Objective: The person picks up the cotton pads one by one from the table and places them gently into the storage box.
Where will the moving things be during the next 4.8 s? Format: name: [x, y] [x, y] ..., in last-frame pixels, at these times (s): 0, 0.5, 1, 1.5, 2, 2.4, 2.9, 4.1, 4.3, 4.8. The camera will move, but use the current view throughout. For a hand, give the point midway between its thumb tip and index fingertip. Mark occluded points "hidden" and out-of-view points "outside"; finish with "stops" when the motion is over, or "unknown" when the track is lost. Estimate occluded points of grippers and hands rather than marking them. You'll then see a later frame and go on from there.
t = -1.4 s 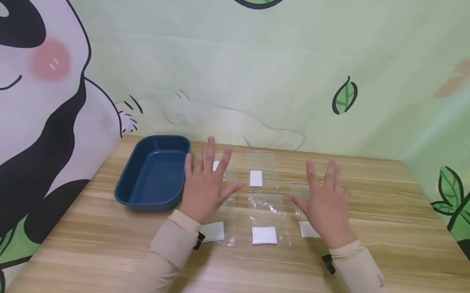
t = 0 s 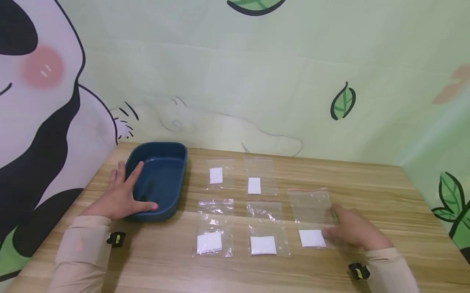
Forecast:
clear zip bag with white cotton pad: [312, 220] [314, 218] [314, 209] [319, 195] [324, 179] [317, 173] [287, 164] [236, 152] [229, 152] [208, 152]
left hand: [154, 180] [151, 168] [143, 181] stops
right hand: [317, 212] [317, 209] [321, 206] [322, 191] [329, 178] [320, 176] [290, 169] [241, 155] [235, 155] [219, 155]

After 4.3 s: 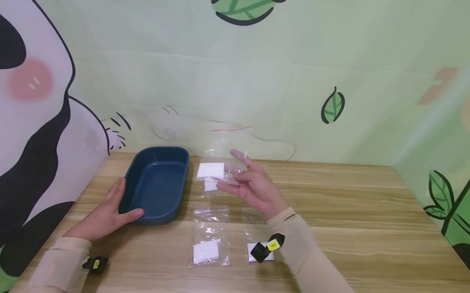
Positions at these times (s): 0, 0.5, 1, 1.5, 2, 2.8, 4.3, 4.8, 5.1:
clear zip bag with white cotton pad: [222, 158] [203, 159] [188, 161] [175, 168] [166, 173] [156, 177] [152, 187] stops
right hand: [230, 161] [213, 162] [200, 164] [188, 168] [176, 173] [167, 177] [162, 176] [162, 170] [161, 180]

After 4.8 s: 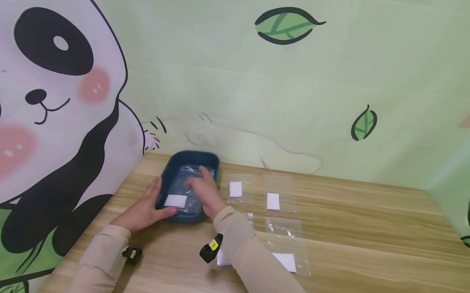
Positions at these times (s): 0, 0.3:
right hand: [193, 171] [194, 181]

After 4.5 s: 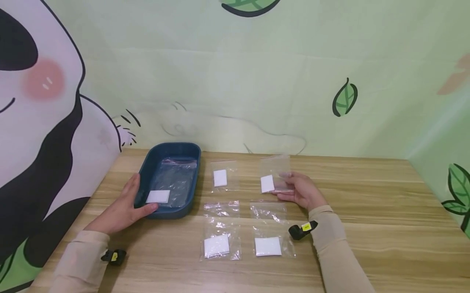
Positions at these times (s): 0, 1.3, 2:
small clear zip bag with white cotton pad: [275, 176] [264, 169] [248, 169]
right hand: [277, 174] [269, 163] [258, 164]

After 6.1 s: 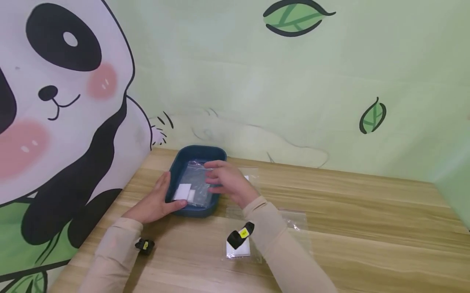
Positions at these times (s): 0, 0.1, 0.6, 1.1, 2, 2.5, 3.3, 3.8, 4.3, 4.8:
clear zip bag with white cotton pad: [296, 230] [296, 230] [296, 230] [296, 230] [296, 230] [302, 223] [311, 213] [310, 201] [313, 199] [313, 197]
right hand: [207, 169] [214, 169] [273, 179] [298, 196] [295, 212] unknown

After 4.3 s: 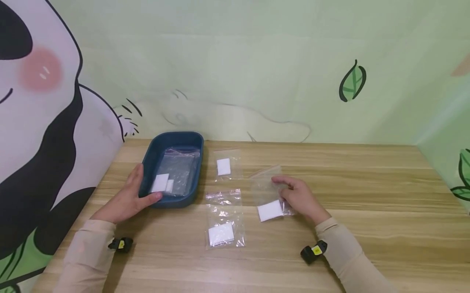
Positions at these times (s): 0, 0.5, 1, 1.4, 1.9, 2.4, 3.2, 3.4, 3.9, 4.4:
clear zip bag with white cotton pad: [270, 196] [271, 193] [270, 194] [269, 191] [270, 188] [269, 182] [235, 166] [225, 163] [203, 164] [189, 176]
right hand: [270, 182] [271, 183] [271, 183] [271, 180] [272, 176] [271, 172] [243, 155] [234, 153] [216, 155] [201, 163]

